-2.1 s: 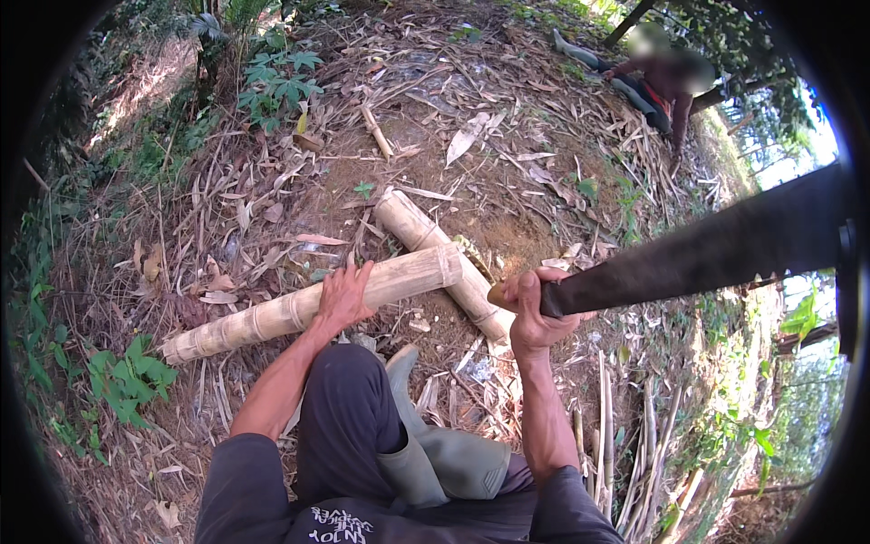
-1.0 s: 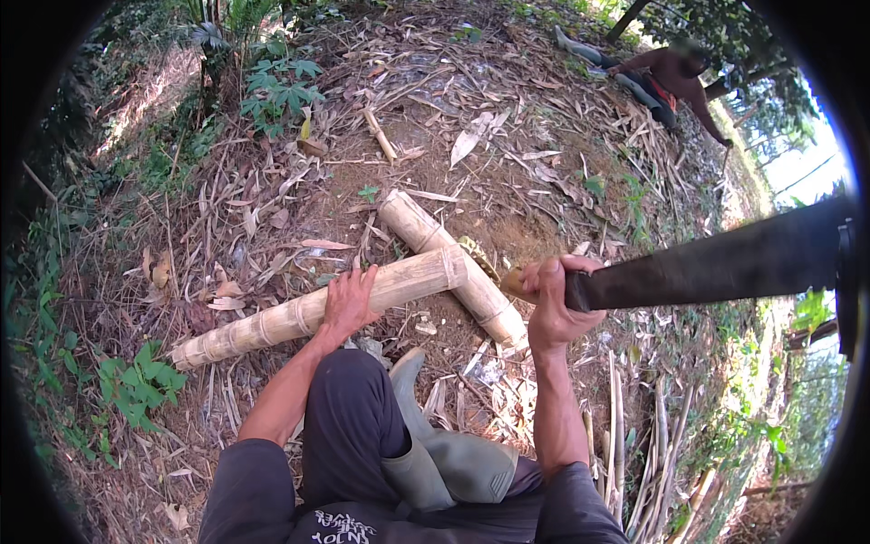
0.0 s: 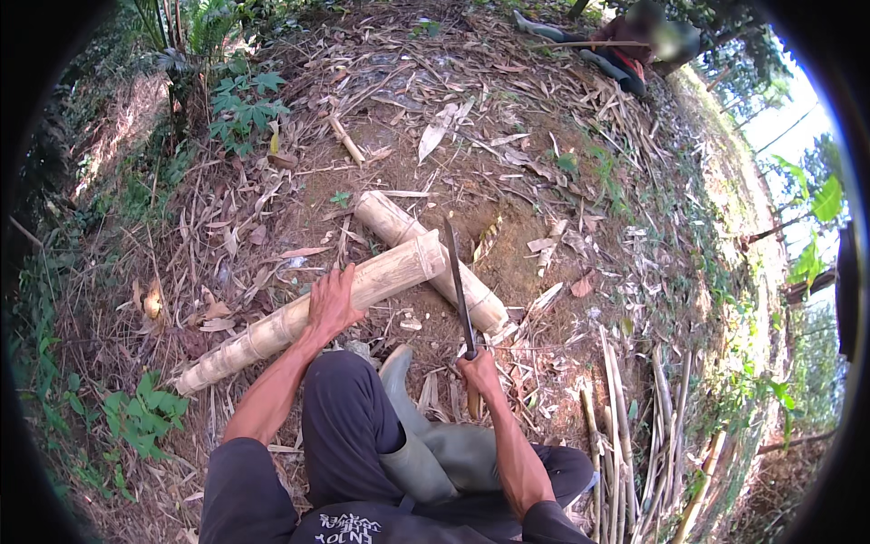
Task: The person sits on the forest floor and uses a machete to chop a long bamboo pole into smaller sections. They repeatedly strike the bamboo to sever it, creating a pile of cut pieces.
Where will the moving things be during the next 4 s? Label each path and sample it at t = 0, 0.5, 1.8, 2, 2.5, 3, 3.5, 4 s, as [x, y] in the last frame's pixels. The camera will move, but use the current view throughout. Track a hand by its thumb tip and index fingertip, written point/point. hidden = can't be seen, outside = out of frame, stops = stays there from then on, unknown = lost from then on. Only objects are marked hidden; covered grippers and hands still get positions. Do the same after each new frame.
machete: [462, 307] [441, 236] [619, 218] [455, 277] [554, 201] [442, 271] [438, 262] [435, 294]
long bamboo pole: [313, 311] [311, 307] [304, 314] [307, 307] [312, 313] [302, 318] [297, 321] [283, 333]
left hand: [363, 313]/[350, 264] [360, 310]/[351, 264] [355, 312]/[344, 267] [359, 311]/[348, 264] [360, 312]/[349, 266] [356, 319]/[342, 269] [352, 321]/[342, 274] [341, 333]/[330, 286]
right hand: [460, 361]/[463, 361] [461, 296]/[469, 292] [487, 239]/[496, 239] [472, 315]/[478, 313] [469, 276]/[471, 273] [463, 327]/[467, 327] [457, 327]/[466, 322] [455, 328]/[460, 326]

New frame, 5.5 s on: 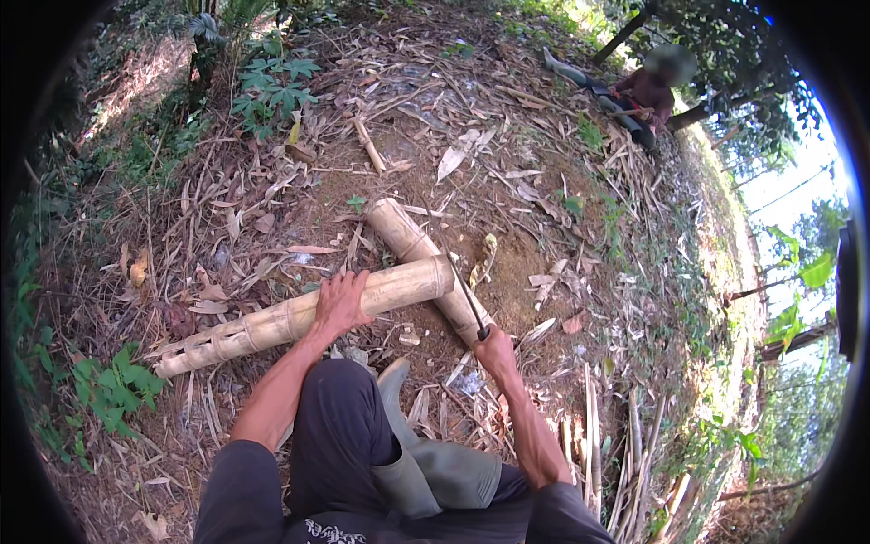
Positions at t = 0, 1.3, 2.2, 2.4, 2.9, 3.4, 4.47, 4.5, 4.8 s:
machete: [468, 296] [545, 221] [498, 287] [492, 267] [530, 209] [479, 246] [487, 285] [487, 273] [515, 290]
long bamboo pole: [307, 314] [354, 300] [349, 294] [340, 304] [342, 293] [328, 305] [334, 299] [335, 296] [357, 298]
left hand: [368, 319]/[364, 272] [404, 308]/[402, 260] [403, 309]/[403, 259] [398, 312]/[398, 262] [394, 299]/[396, 256] [386, 304]/[387, 259] [388, 306]/[389, 261] [388, 307]/[389, 262] [410, 304]/[405, 258]
right hand: [481, 339]/[485, 335] [530, 292]/[541, 287] [509, 328]/[516, 322] [507, 332]/[510, 330] [515, 286]/[522, 285] [496, 313]/[502, 309] [497, 334]/[503, 331] [497, 336]/[502, 332] [515, 357]/[517, 354]

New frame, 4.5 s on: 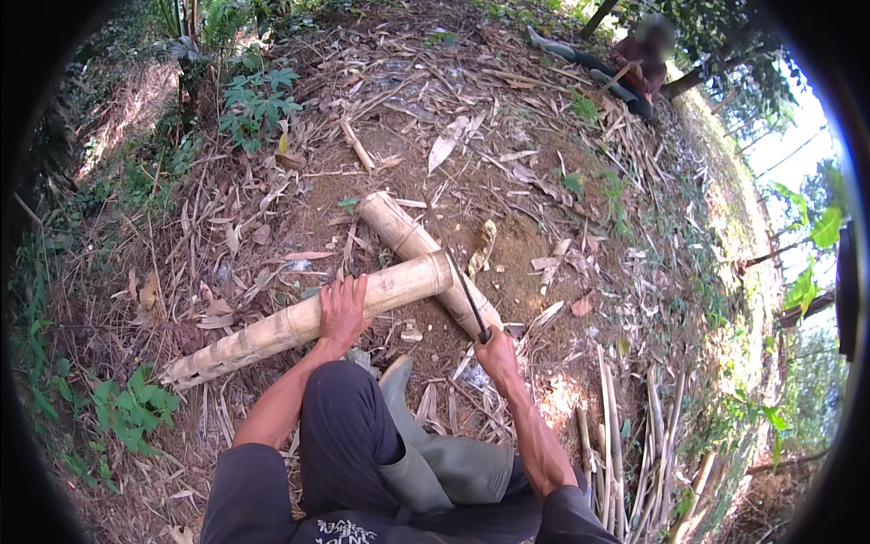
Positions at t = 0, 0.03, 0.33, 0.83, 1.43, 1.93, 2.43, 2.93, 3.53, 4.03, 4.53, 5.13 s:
machete: [466, 292] [466, 279] [496, 296] [502, 260] [498, 255] [507, 281] [494, 269] [497, 292] [502, 283] [499, 288] [538, 310] [560, 318]
long bamboo pole: [311, 318] [312, 315] [333, 316] [349, 314] [332, 318] [365, 309] [349, 307] [341, 316] [365, 311] [362, 320] [427, 310] [486, 311]
left hand: [368, 321]/[361, 277] [367, 322]/[361, 278] [385, 319]/[379, 272] [401, 321]/[395, 271] [387, 322]/[381, 273] [411, 322]/[406, 274] [400, 313]/[396, 263] [395, 314]/[391, 266] [407, 324]/[407, 279] [408, 326]/[408, 281] [458, 320]/[455, 273] [509, 317]/[491, 283]
right hand: [480, 343]/[487, 339] [480, 345]/[486, 340] [500, 366]/[503, 363] [507, 329]/[516, 325] [507, 327]/[513, 328] [523, 333]/[524, 332] [508, 332]/[513, 326] [508, 346]/[512, 345] [518, 340]/[518, 338] [521, 347]/[522, 338] [534, 365]/[536, 367] [559, 363]/[557, 363]

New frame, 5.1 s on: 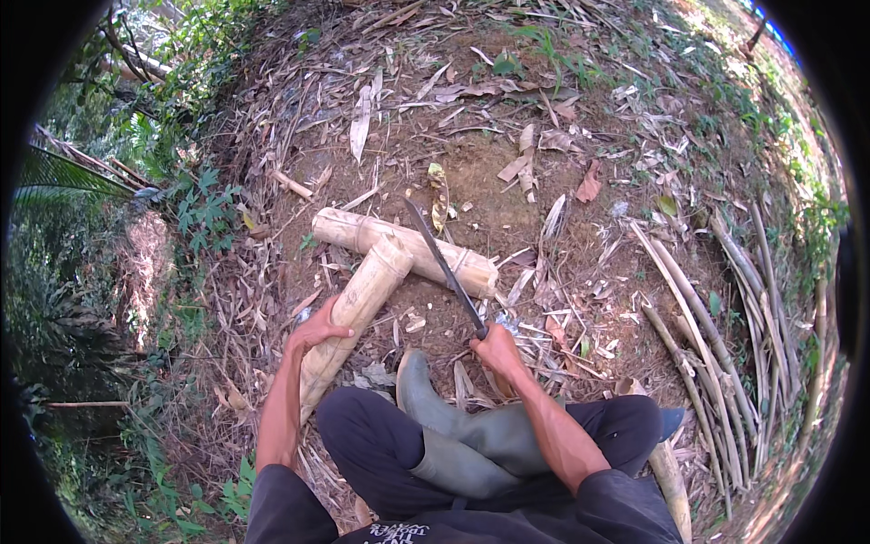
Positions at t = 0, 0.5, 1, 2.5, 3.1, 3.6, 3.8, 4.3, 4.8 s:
machete: [453, 280] [431, 288] [389, 293] [368, 293] [370, 312] [367, 315] stops
long bamboo pole: [337, 337] [327, 354] [292, 373] [270, 352] [269, 374] [262, 376] [252, 383] [260, 384] [266, 381]
left hand: [356, 334]/[345, 296] [362, 351]/[331, 313] [322, 370]/[312, 323] [284, 334]/[292, 306] [299, 361]/[285, 320] [278, 342]/[269, 326] [290, 354]/[257, 329] [295, 358]/[262, 332] [295, 370]/[282, 324]
right hand: [475, 341]/[481, 338] [450, 345]/[457, 344] [410, 355]/[413, 355] [386, 359]/[389, 364] [391, 380]/[396, 385] [386, 380]/[391, 386] [384, 383]/[389, 390] [388, 383]/[393, 389] [385, 378]/[391, 381]

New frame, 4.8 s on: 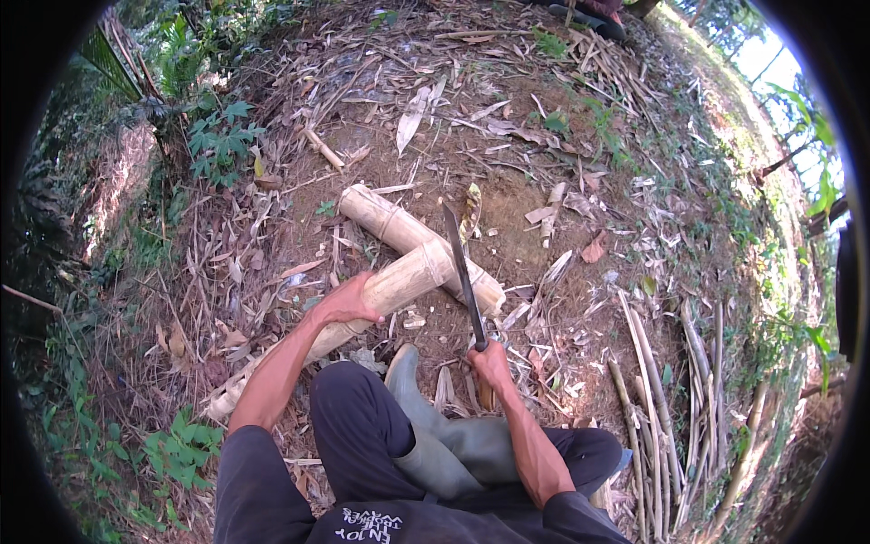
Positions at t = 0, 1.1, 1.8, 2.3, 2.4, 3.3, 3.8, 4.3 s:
machete: [468, 288] [473, 286] [476, 282] [468, 261] [470, 254] [507, 266] [500, 272] [497, 278]
long bamboo pole: [333, 326] [344, 314] [351, 292] [334, 292] [335, 289] [374, 278] [375, 288] [366, 277]
left hand: [381, 322]/[373, 272] [358, 332]/[348, 284] [361, 313]/[357, 264] [371, 303]/[367, 258] [371, 301]/[371, 257] [408, 291]/[403, 245] [401, 299]/[403, 261] [393, 266]/[392, 247]
right hand: [471, 351]/[475, 355] [477, 349]/[481, 352] [483, 336]/[492, 342] [478, 328]/[489, 328] [480, 324]/[492, 321] [512, 327]/[521, 328] [504, 331]/[509, 334] [500, 332]/[507, 339]

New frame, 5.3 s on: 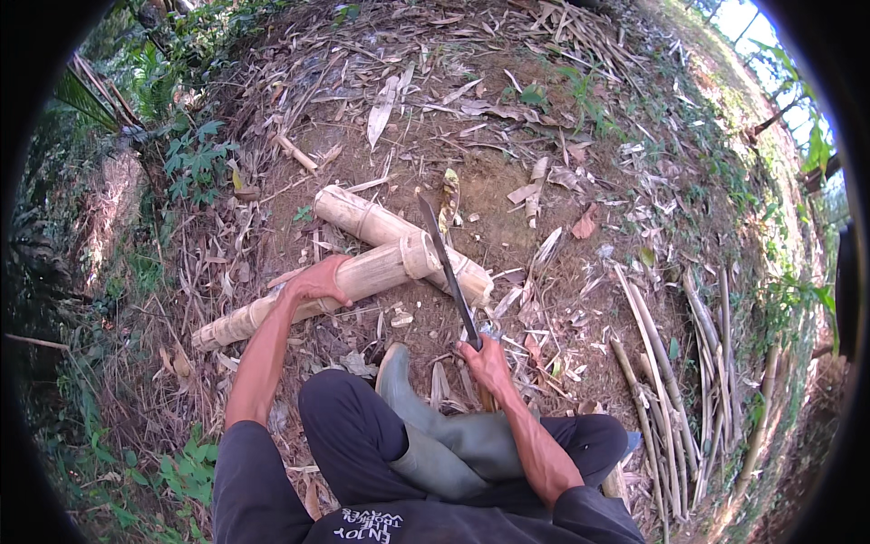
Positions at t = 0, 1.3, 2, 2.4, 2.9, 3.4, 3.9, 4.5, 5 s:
machete: [453, 280] [398, 250] [387, 225] [375, 202] [368, 226] [357, 236] [352, 243] [344, 191] [318, 212]
long bamboo pole: [317, 290] [286, 301] [268, 315] [258, 324] [265, 311] [257, 312] [265, 317] [261, 317] [258, 321]
left hand: [348, 307]/[357, 260] [319, 312]/[322, 270] [306, 320]/[305, 278] [299, 330]/[295, 287] [309, 316]/[297, 269] [303, 315]/[289, 268] [308, 319]/[295, 275] [306, 319]/[288, 276] [301, 321]/[283, 282]
right hand: [460, 344]/[469, 349] [413, 320]/[429, 313] [391, 318]/[406, 317] [365, 324]/[385, 320] [389, 317]/[404, 318] [383, 320]/[396, 322] [381, 328]/[395, 327] [347, 314]/[365, 319] [341, 325]/[354, 325]

